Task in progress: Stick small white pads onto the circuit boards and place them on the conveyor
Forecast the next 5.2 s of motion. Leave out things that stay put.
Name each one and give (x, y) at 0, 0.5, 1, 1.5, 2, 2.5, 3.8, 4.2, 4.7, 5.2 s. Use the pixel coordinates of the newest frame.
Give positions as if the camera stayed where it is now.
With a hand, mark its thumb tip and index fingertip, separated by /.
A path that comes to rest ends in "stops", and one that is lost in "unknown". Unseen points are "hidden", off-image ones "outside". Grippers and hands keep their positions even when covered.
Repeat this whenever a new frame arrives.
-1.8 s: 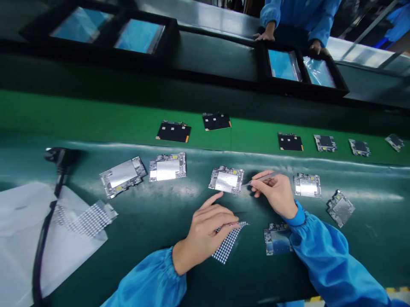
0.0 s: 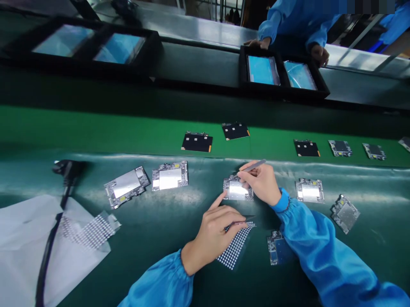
metal tweezers: (252, 168) (250, 170) (249, 177) hidden hidden hidden (279, 197) (279, 191) (274, 166) (264, 163)
clear sheet of white pads: (234, 246) (234, 246) (235, 246) (235, 244) (239, 237) (245, 225) (244, 234) stops
circuit board with silver shield: (238, 188) (238, 188) (238, 188) (240, 187) (305, 137) (335, 139) stops
circuit board with silver shield: (307, 148) (307, 148) (307, 148) (307, 148) (324, 142) (333, 139) (250, 184) stops
left hand: (247, 221)/(247, 225) (246, 221)/(246, 224) (247, 221)/(247, 225) (244, 220)/(244, 225) (238, 218)/(242, 222) (241, 212)/(242, 215) (247, 211)/(247, 214) stops
right hand: (238, 173)/(240, 173) (238, 175)/(238, 176) (239, 179)/(237, 180) (247, 193)/(240, 179) (299, 147)/(304, 138) (319, 145)/(322, 140) (263, 204)/(265, 205) (266, 198)/(269, 198) (256, 171)/(258, 173) (247, 169)/(250, 171)

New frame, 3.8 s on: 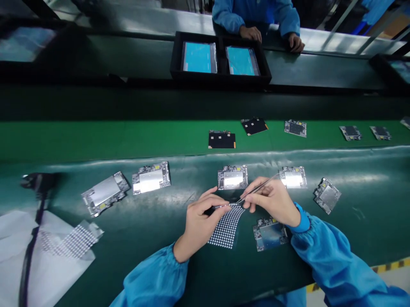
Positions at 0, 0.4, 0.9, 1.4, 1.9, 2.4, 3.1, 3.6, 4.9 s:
metal tweezers: (258, 188) (257, 183) (254, 159) (245, 157) (242, 160) (239, 168) (277, 128) (299, 140) (258, 171)
clear sheet of white pads: (226, 227) (225, 227) (227, 228) (225, 229) (225, 229) (224, 230) (226, 226) (231, 183) (217, 229)
circuit board with silver shield: (233, 177) (233, 177) (233, 177) (233, 177) (233, 177) (233, 177) (233, 177) (221, 139) (232, 142)
circuit board with silver shield: (254, 126) (254, 126) (254, 126) (254, 126) (254, 126) (254, 126) (278, 124) (271, 148) (202, 171)
circuit board with silver shield: (222, 140) (222, 140) (222, 140) (222, 140) (222, 140) (222, 140) (222, 140) (222, 140) (231, 183)
left hand: (230, 205)/(230, 207) (230, 204)/(229, 207) (230, 205)/(230, 209) (232, 206)/(230, 210) (231, 206)/(230, 210) (231, 207)/(230, 210) (228, 203)/(228, 207) (232, 164)/(231, 167) (217, 205)/(218, 207)
right hand: (243, 196)/(245, 198) (246, 191)/(249, 190) (237, 165)/(240, 167) (229, 164)/(232, 166) (227, 166)/(230, 167) (232, 172)/(233, 173) (274, 130)/(282, 126) (290, 142)/(285, 153) (244, 168)/(236, 182)

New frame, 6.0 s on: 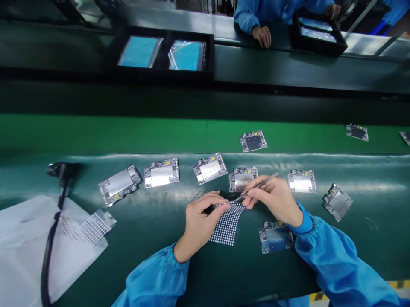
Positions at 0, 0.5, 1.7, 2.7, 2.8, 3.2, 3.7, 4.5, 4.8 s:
metal tweezers: (255, 188) (254, 188) (254, 187) (254, 164) (254, 164) (255, 173) (253, 168) (238, 179) (237, 180)
clear sheet of white pads: (226, 224) (226, 224) (225, 225) (226, 225) (226, 225) (228, 225) (224, 225) (213, 219) (213, 220)
circuit board with silver shield: (243, 179) (243, 179) (243, 179) (243, 179) (243, 179) (243, 179) (245, 144) (239, 132) (239, 132)
left hand: (228, 203)/(229, 204) (228, 203)/(229, 205) (227, 203)/(229, 206) (227, 204)/(228, 207) (227, 204)/(228, 207) (226, 203)/(228, 206) (225, 203)/(226, 206) (214, 197)/(215, 199) (214, 197)/(215, 199)
right hand: (246, 192)/(247, 193) (245, 191)/(246, 191) (243, 192)/(245, 194) (243, 165)/(244, 167) (243, 167)/(244, 169) (243, 174)/(241, 174) (255, 173)/(247, 171) (221, 191)/(226, 198) (222, 190)/(226, 200)

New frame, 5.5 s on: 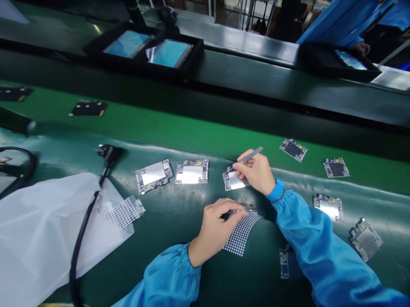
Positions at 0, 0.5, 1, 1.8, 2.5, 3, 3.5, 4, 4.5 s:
metal tweezers: (249, 158) (244, 158) (243, 164) (274, 184) (312, 210) (305, 213) (306, 172) (294, 165) (290, 169)
clear sheet of white pads: (241, 234) (241, 235) (241, 235) (244, 236) (267, 238) stops
circuit board with silver shield: (328, 208) (328, 208) (328, 208) (329, 205) (274, 180) stops
left hand: (245, 210)/(246, 213) (246, 211)/(247, 215) (246, 211)/(247, 215) (244, 214)/(243, 215) (271, 215)/(271, 218) (270, 215)/(271, 218) (268, 214)/(271, 217) stops
right hand: (233, 165)/(238, 163) (231, 165)/(236, 165) (231, 168)/(233, 170) (337, 213)/(321, 200) (297, 215)/(296, 212) (287, 216)/(288, 215) (289, 175)/(293, 175) (280, 166)/(282, 167) (276, 170)/(277, 171)

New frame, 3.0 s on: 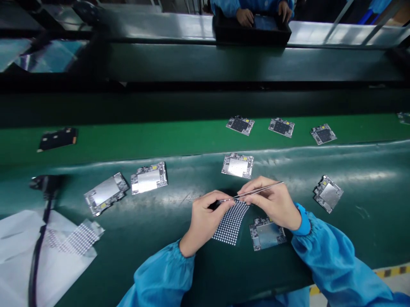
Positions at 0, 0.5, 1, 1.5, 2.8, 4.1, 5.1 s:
metal tweezers: (258, 190) (258, 150) (249, 146) (247, 151) (268, 184) (282, 215) (279, 234)
clear sheet of white pads: (230, 223) (229, 222) (228, 223) (228, 222) (228, 220) (253, 283) (252, 282)
left hand: (233, 200)/(233, 203) (231, 200)/(233, 203) (230, 200)/(232, 202) (230, 200)/(232, 202) (230, 199)/(231, 201) (269, 265)/(268, 271) (270, 266)/(269, 270)
right hand: (242, 198)/(243, 196) (243, 157)/(247, 156) (236, 150)/(240, 151) (235, 155)/(237, 156) (253, 193)/(255, 195) (266, 217)/(272, 217) (266, 230)/(267, 234)

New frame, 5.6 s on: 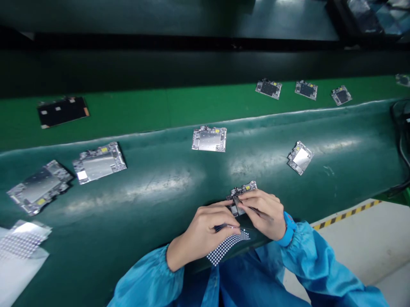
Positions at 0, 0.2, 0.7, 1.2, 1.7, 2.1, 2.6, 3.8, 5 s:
metal tweezers: (251, 207) (240, 193) (219, 167) (273, 174) (264, 117) (223, 165) (210, 168) (201, 152) (195, 170)
clear sheet of white pads: (226, 246) (224, 248) (208, 241) (213, 229) (205, 214) (194, 211) (192, 213) (182, 221) (181, 223)
circuit board with silver shield: (209, 139) (209, 139) (202, 133) (212, 97) stops
circuit board with silver shield: (244, 200) (244, 197) (260, 96) stops
circuit board with silver shield: (300, 158) (300, 158) (300, 158) (284, 155) (195, 166) (195, 166) (195, 166) (192, 173) (192, 172)
left hand: (243, 229)/(242, 233) (237, 235)/(236, 238) (215, 217)/(213, 222) (214, 210)/(213, 216) (204, 192)/(205, 193) (197, 186)/(197, 188) (198, 187)/(198, 192) (190, 197)/(190, 202) (192, 197)/(193, 203)
right hand: (243, 205)/(239, 207) (260, 220)/(244, 213) (228, 156)/(213, 144) (282, 176)/(274, 159) (250, 123)/(238, 121) (205, 174)/(204, 171) (192, 182)/(195, 189) (187, 162)/(192, 159) (182, 171)/(180, 175)

